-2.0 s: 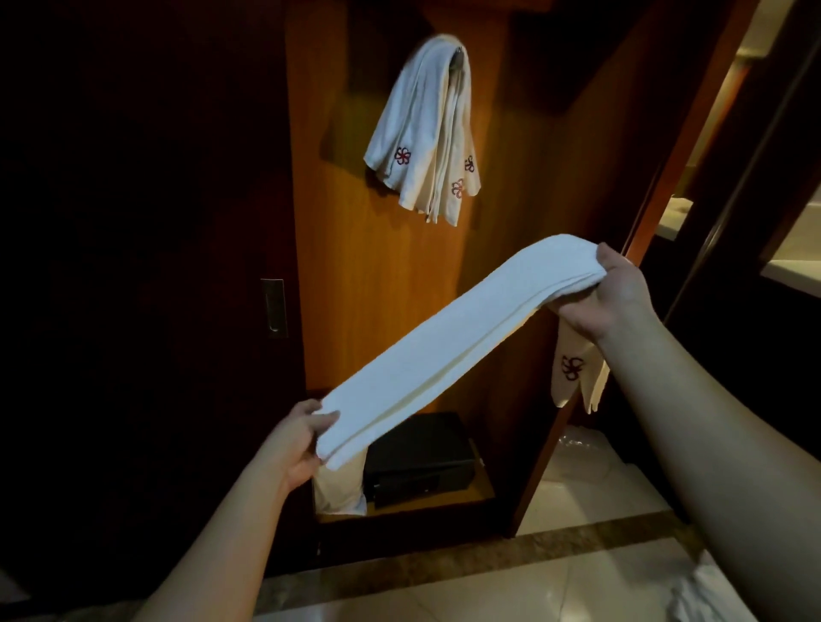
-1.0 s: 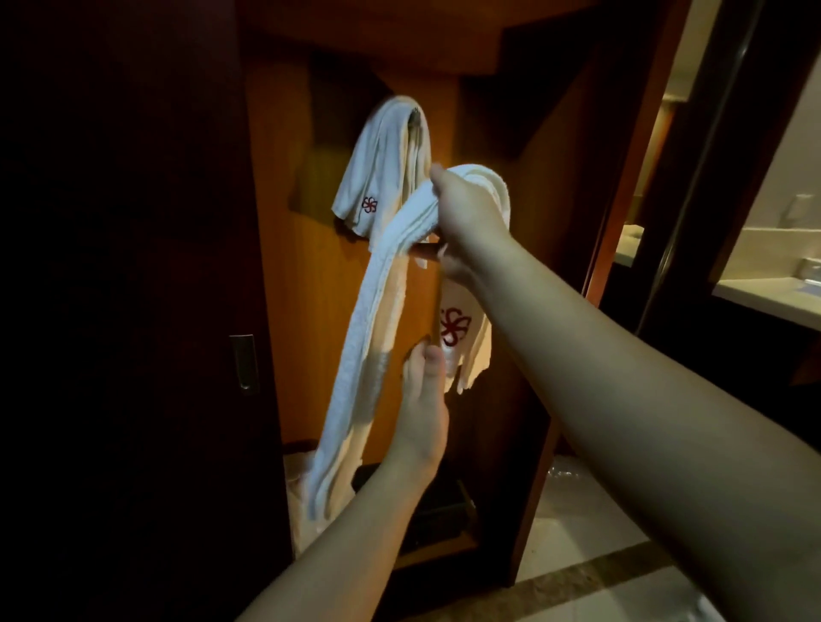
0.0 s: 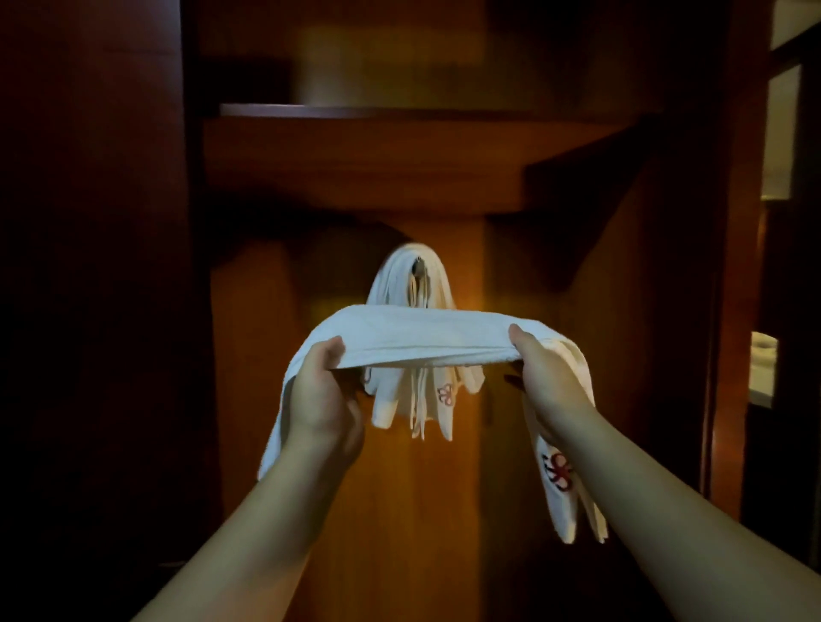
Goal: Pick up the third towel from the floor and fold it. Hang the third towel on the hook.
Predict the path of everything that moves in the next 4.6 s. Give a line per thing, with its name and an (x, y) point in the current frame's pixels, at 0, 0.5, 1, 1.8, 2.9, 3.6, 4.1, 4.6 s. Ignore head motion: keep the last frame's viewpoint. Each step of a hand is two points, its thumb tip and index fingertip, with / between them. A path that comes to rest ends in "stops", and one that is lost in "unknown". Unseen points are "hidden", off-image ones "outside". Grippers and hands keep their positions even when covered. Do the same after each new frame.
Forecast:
white towel with red flower emblem: (430, 335) (422, 256) (415, 234) (406, 239) (418, 244) (462, 337) (462, 337) hidden
left hand: (344, 342)/(360, 334) (335, 230)/(382, 251) (355, 214)/(380, 232) (350, 229)/(374, 241) (376, 306)/(391, 310) unknown
right hand: (511, 327)/(505, 341) (496, 239)/(468, 254) (479, 214)/(449, 232) (455, 223)/(438, 236) (442, 276)/(433, 285) unknown

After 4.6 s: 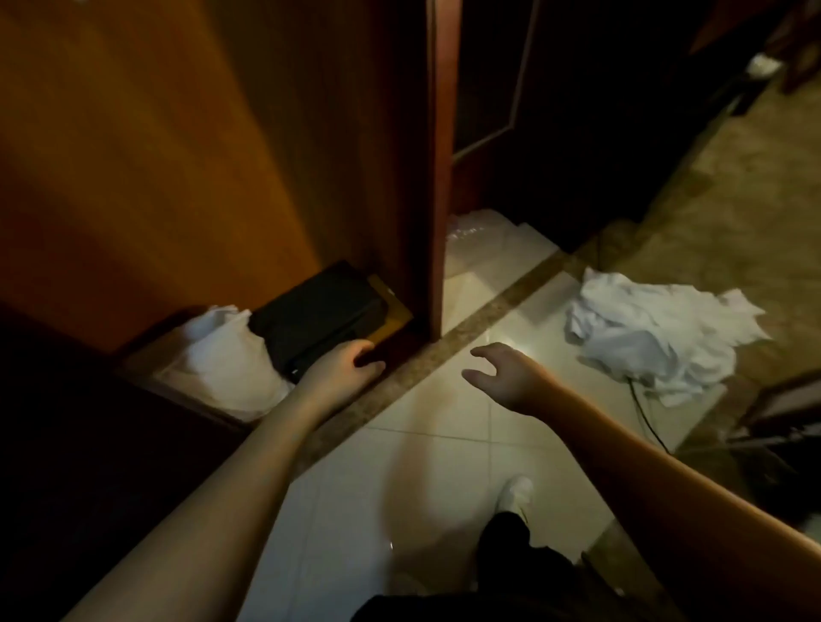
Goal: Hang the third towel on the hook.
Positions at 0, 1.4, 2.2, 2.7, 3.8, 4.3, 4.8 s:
white towel with blue flower emblem: hidden (694, 239) (657, 301) (661, 297) (717, 165) (684, 124) (614, 121)
left hand: (384, 359)/(375, 340) (635, 241)/(627, 246) (637, 298)/(623, 296) (630, 300)/(624, 303) (650, 138)/(655, 138) (620, 37)/(621, 41) outside
right hand: (462, 371)/(473, 353) (707, 292)/(708, 302) (669, 310)/(683, 314) (686, 316)/(680, 323) outside outside outside

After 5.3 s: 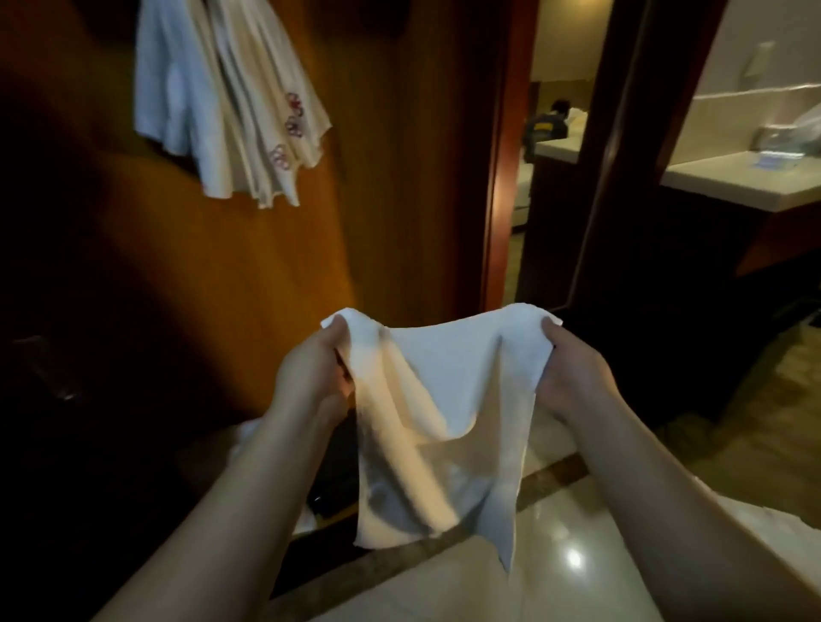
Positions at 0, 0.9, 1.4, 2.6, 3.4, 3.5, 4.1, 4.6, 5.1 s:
white towel with blue flower emblem: (439, 430) outside (284, 547) (234, 504) (229, 549) (223, 555) (247, 542) (255, 562) (220, 473)
left hand: (347, 319)/(348, 326) (155, 435)/(240, 417) (213, 405)/(214, 377) (103, 389)/(81, 399) (102, 391)/(161, 398) (109, 405)/(159, 416) (172, 449)/(209, 451) (173, 478)/(207, 464) (213, 514)/(236, 454)
right hand: (538, 321)/(524, 329) (194, 443)/(207, 391) (271, 370)/(251, 356) (318, 303)/(299, 322) (316, 430)/(297, 402) (317, 436)/(301, 408) (310, 427)/(303, 434) (308, 436)/(301, 444) (225, 482)/(215, 473)

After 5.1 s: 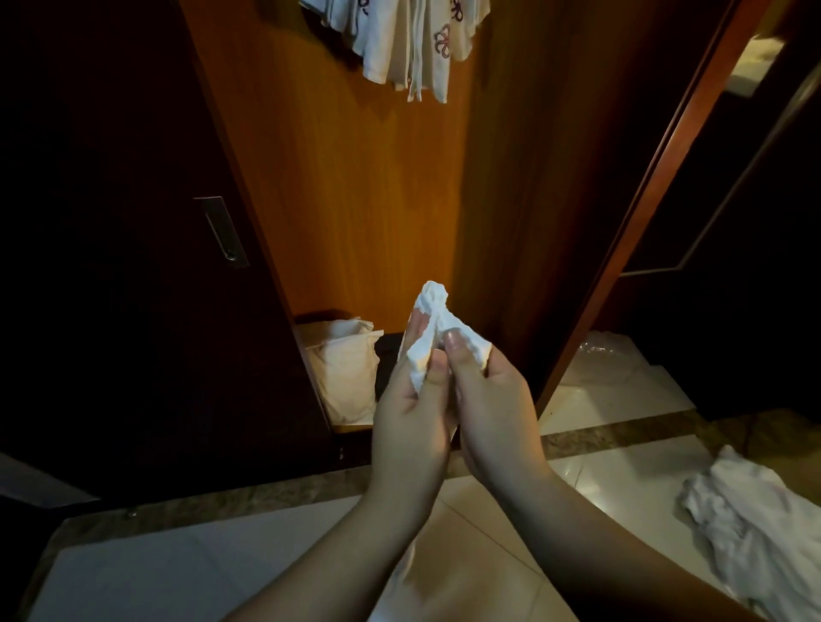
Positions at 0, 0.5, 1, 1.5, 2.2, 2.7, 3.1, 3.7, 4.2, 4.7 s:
white towel with blue flower emblem: (436, 327) (447, 338) (448, 440) (470, 402) (474, 319) (439, 351) (442, 334) (486, 170) (489, 103) (518, 149)
left hand: (442, 356)/(439, 317) (459, 391)/(446, 307) (434, 387)/(465, 316) (463, 311)/(460, 273) (479, 262)/(485, 255) (424, 183)/(406, 193) (399, 200)/(414, 226) (487, 262)/(431, 195) (466, 266)/(430, 195) (338, 305)/(348, 290)
right hand: (444, 334)/(429, 327) (433, 359)/(431, 313) (450, 360)/(447, 331) (521, 237)/(493, 246) (539, 159)/(477, 191) (467, 374)/(432, 355) (470, 299)/(435, 305) (508, 116)/(504, 130) (534, 15)/(527, 50) (627, 16)/(613, 47)

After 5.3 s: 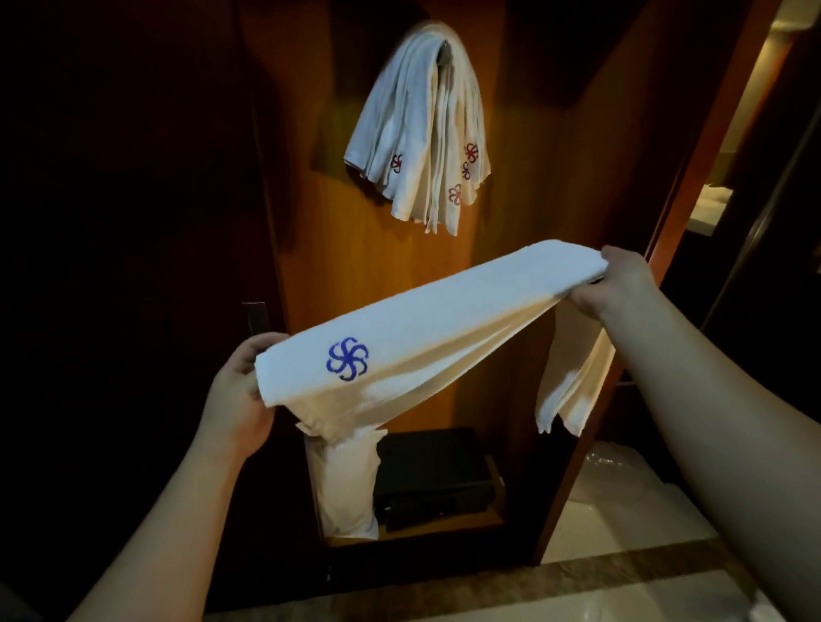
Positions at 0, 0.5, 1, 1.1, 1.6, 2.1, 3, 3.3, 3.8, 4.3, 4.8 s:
white towel with blue flower emblem: (481, 301) (487, 302) (491, 329) (488, 325) (492, 268) (465, 188) (445, 142) (442, 111) (441, 58) (435, 30) (434, 40)
left hand: (289, 368)/(288, 342) (298, 357)/(300, 327) (278, 381)/(302, 401) (300, 379)/(308, 401) (383, 455)/(382, 427) (428, 306)/(451, 312) (363, 161)/(369, 157) (365, 103)/(377, 104) (386, 48)/(388, 64) (388, 15)/(399, 34) (375, 56)/(387, 72)
right hand: (585, 249)/(587, 254) (600, 268)/(600, 259) (595, 280)/(579, 275) (597, 272)/(567, 270) (555, 202)/(540, 220) (485, 119)/(482, 158) (540, 111)/(547, 138) (525, 106)/(525, 118) (516, 40)/(517, 53) (507, 3)/(509, 19) (488, 46)/(483, 62)

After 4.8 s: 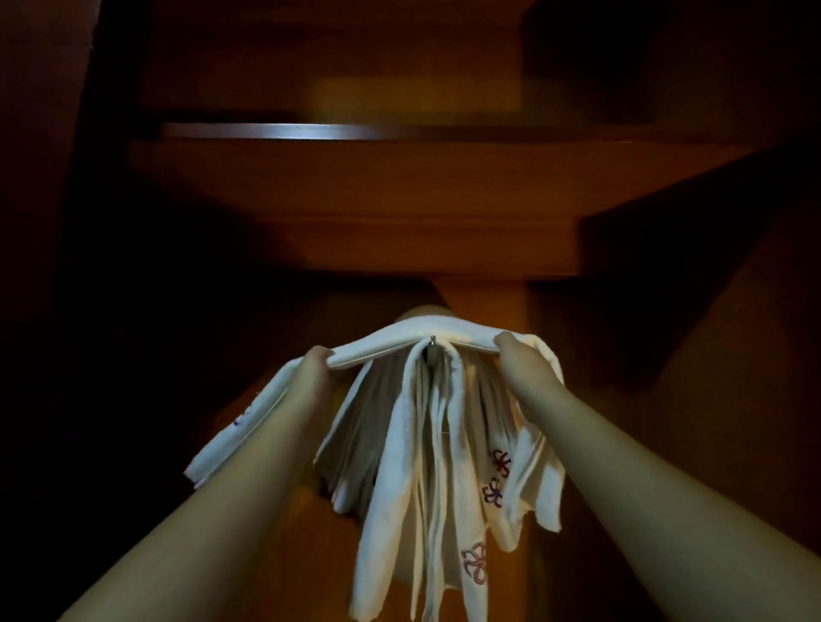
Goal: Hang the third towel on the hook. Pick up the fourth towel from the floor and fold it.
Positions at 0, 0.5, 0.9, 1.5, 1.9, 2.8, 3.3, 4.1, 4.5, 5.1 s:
white towel with blue flower emblem: (426, 330) (423, 338) (419, 345) (396, 388) (396, 388) hidden hidden hidden hidden hidden
left hand: (337, 353)/(357, 369) (405, 412)/(436, 413) (390, 490)/(422, 516) (359, 615)/(363, 607) outside unknown
right hand: (500, 337)/(495, 356) (467, 403)/(438, 403) (492, 501)/(469, 518) outside outside unknown

